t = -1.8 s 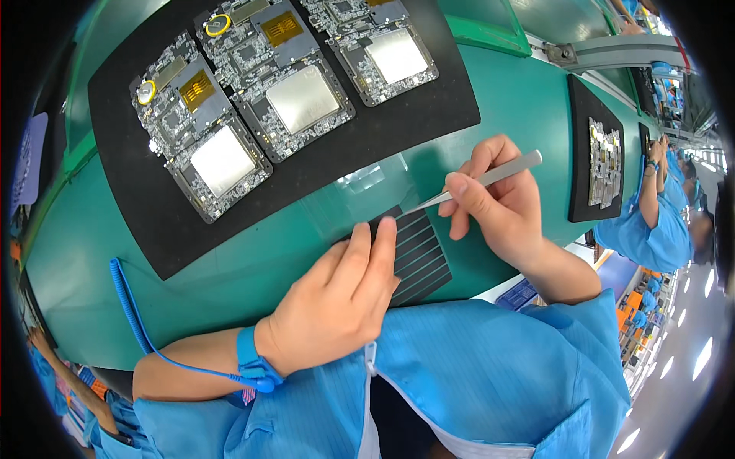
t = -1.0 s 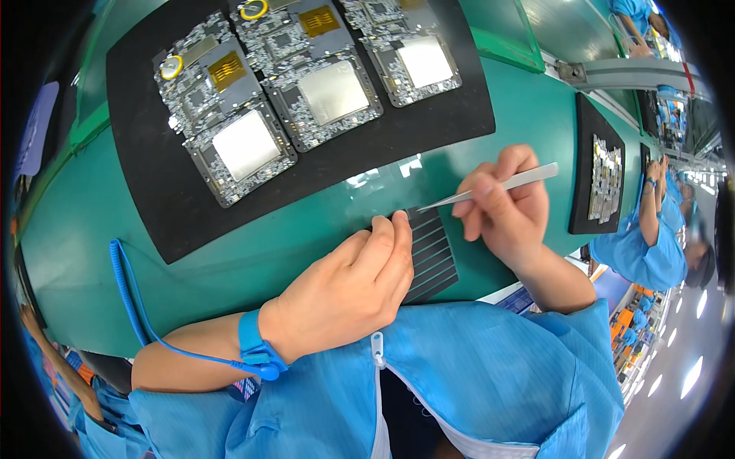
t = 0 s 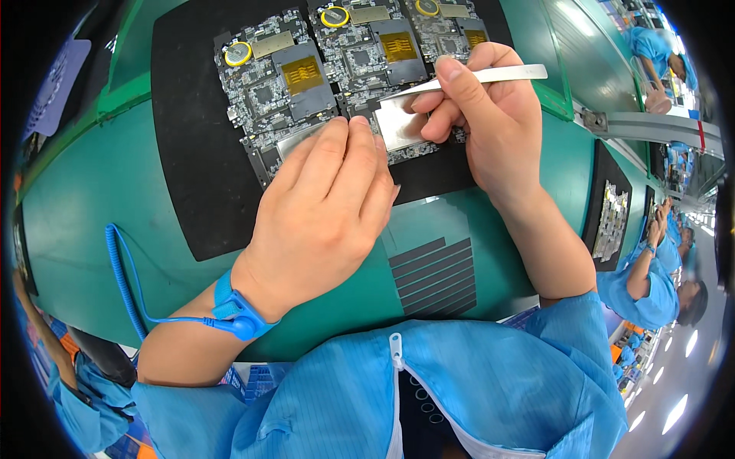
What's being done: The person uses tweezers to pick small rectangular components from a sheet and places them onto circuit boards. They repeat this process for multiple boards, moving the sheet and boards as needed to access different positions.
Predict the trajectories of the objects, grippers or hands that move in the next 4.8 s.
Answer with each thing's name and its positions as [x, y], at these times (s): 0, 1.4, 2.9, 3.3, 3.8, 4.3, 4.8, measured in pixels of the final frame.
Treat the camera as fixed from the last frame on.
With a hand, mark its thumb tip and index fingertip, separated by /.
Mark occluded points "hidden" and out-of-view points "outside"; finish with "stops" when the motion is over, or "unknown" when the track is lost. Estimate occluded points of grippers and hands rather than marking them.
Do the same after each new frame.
metal tweezers: [471, 78] [512, 230] [379, 95] [380, 93] [386, 116] [376, 157] [473, 131]
small black adhesive pad: [373, 106] [358, 96] hidden hidden hidden hidden hidden
small black adhesive pad: hidden [433, 240] [285, 145] [286, 143] [281, 148] [276, 153] hidden
left hand: [369, 192]/[376, 146] [403, 306]/[413, 272] [280, 209]/[285, 180] [282, 209]/[287, 180] [291, 210]/[290, 192] [292, 217]/[292, 189] [297, 209]/[302, 183]
right hand: [449, 63]/[461, 62] [500, 225]/[513, 219] [351, 79]/[381, 70] [352, 81]/[381, 71] [346, 111]/[381, 93] [320, 159]/[347, 148] [443, 116]/[479, 108]

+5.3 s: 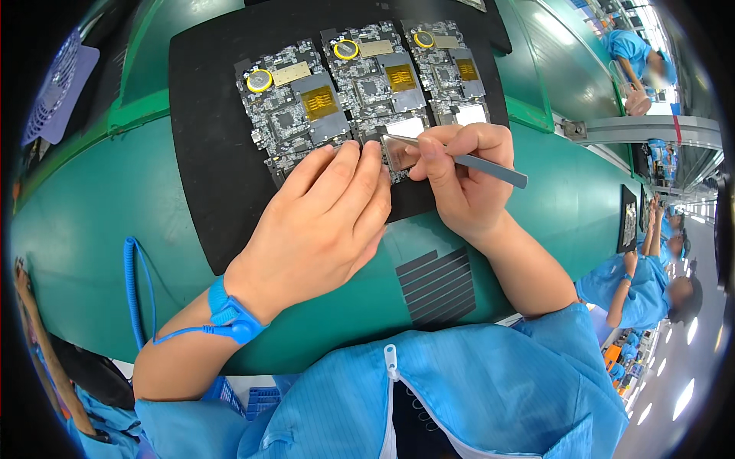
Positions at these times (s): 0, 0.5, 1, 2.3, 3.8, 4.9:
metal tweezers: [459, 158] [549, 143] [582, 231] [494, 310] [493, 231] [517, 115]
black tray with three circuit boards: [345, 126] [345, 126] [492, 179] [591, 212] stops
black tray with three circuit boards: hidden outside outside [394, 74] [347, 137] [347, 137]
small black adhesive pad: hidden hidden hidden hidden [426, 252] [454, 119]
left hand: [361, 230]/[381, 174] [142, 207]/[153, 182] [434, 187]/[412, 208] [316, 141]/[331, 116] [404, 295]/[416, 268] [450, 192]/[468, 150]
right hand: [420, 146]/[445, 139] [535, 148]/[520, 138] [569, 229]/[564, 225] [466, 321]/[474, 291] [478, 223]/[478, 225] [520, 97]/[511, 96]

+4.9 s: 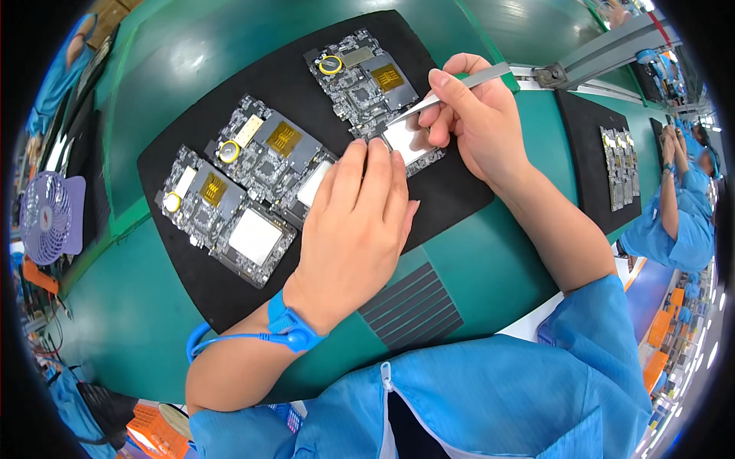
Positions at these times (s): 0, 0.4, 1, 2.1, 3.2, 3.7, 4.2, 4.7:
metal tweezers: [450, 92] [450, 94] [451, 94] [444, 166] [449, 248] [449, 207] [339, 114] [340, 124]
small black adhesive pad: hidden hidden hidden hidden [383, 278] [379, 240] [314, 186] [314, 193]
left hand: [401, 207]/[399, 159] [397, 212]/[397, 162] [397, 203]/[394, 168] [394, 216]/[394, 165] [392, 327]/[385, 302] [386, 320]/[378, 292] [327, 260]/[331, 220] [329, 261]/[332, 221]
right hand: [439, 73]/[439, 73] [438, 76]/[441, 74] [434, 80]/[440, 75] [406, 154]/[413, 145] [427, 250]/[442, 236] [432, 191]/[443, 171] [310, 112]/[326, 101] [312, 118]/[333, 108]

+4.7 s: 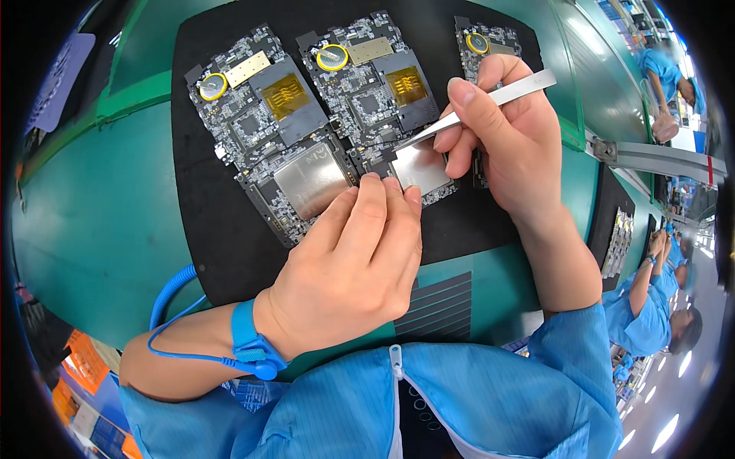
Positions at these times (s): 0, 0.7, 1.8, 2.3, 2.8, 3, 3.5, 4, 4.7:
metal tweezers: [478, 107] [480, 107] [479, 176] [514, 268] [494, 270] [488, 275] [483, 175] [381, 108] [379, 107]
small black adhesive pad: hidden hidden hidden [410, 277] [410, 277] [411, 277] [374, 207] [291, 171] [288, 168]
left hand: [382, 238]/[409, 196] [384, 229]/[405, 196] [388, 240]/[407, 197] [388, 326]/[398, 302] [388, 325]/[391, 304] [388, 324]/[391, 303] [361, 309]/[370, 279] [313, 257]/[310, 211] [309, 252]/[308, 211]
right hand: [459, 84]/[471, 85] [458, 87]/[472, 89] [434, 168]/[458, 166] [499, 255]/[524, 242] [479, 262]/[498, 254] [473, 269]/[494, 260] [484, 151]/[498, 137] [349, 91]/[381, 75] [346, 98]/[379, 78]

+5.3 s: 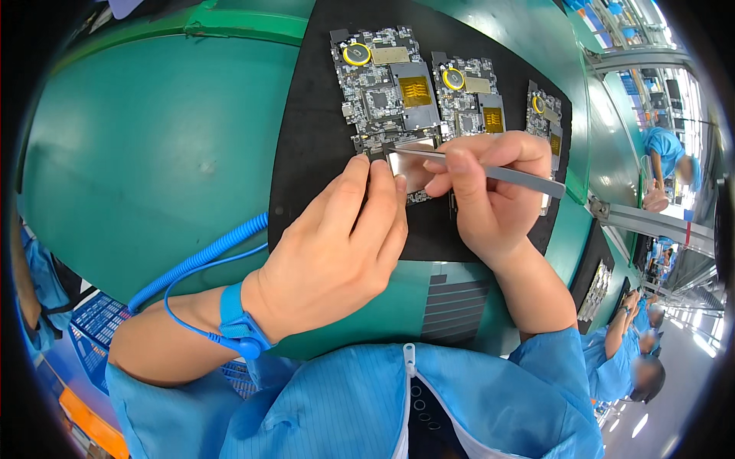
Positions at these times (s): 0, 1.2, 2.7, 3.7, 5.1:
metal tweezers: [478, 169] [578, 195] hidden [507, 267] [568, 219]
black tray with three circuit boards: [431, 143] [431, 143] [605, 288] [617, 311] [617, 311]
small black adhesive pad: hidden hidden hidden [456, 271] [545, 194]
left hand: [376, 230]/[391, 189] [318, 209]/[332, 154] [539, 326]/[540, 314] [406, 303]/[445, 285] [412, 303]/[452, 286]
right hand: [447, 154]/[473, 156] [579, 175]/[575, 161] [606, 306]/[608, 301] [496, 261]/[488, 260] [579, 216]/[570, 214]

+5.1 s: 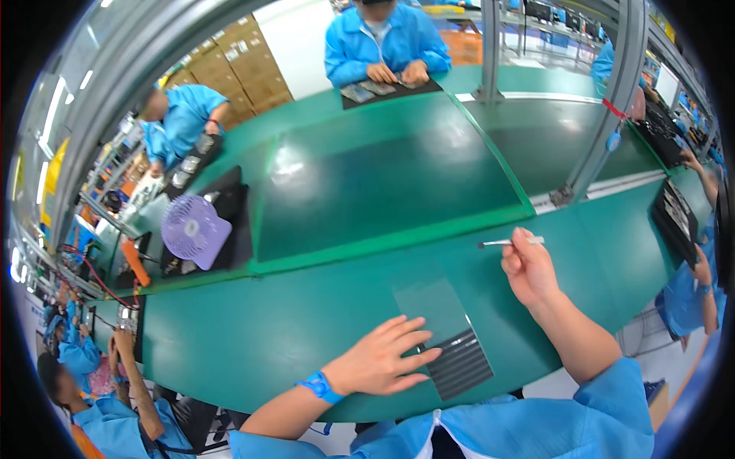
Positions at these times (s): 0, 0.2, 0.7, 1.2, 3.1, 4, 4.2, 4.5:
metal tweezers: [513, 241] [505, 246] [496, 233] [520, 226] [525, 232] [482, 238] [455, 235] [462, 244]
black tray with three circuit boards: [388, 91] [388, 91] [388, 91] [388, 91] [380, 166] [391, 267] [382, 266] [382, 266]
small black adhesive pad: [480, 244] [469, 249] [456, 239] hidden [494, 236] [439, 259] [414, 258] [419, 266]
left hand: [421, 372]/[438, 348] [440, 336]/[446, 297] [436, 332]/[442, 289] [425, 302]/[420, 262] [364, 230]/[357, 212] [391, 341]/[389, 322] [427, 303]/[427, 283] [428, 311]/[431, 281]
right hand: [517, 230]/[514, 235] [509, 233]/[506, 239] [496, 223]/[492, 230] [527, 217]/[520, 218] [531, 220]/[531, 223] [480, 225]/[483, 225] [452, 224]/[459, 224] [456, 233]/[467, 233]

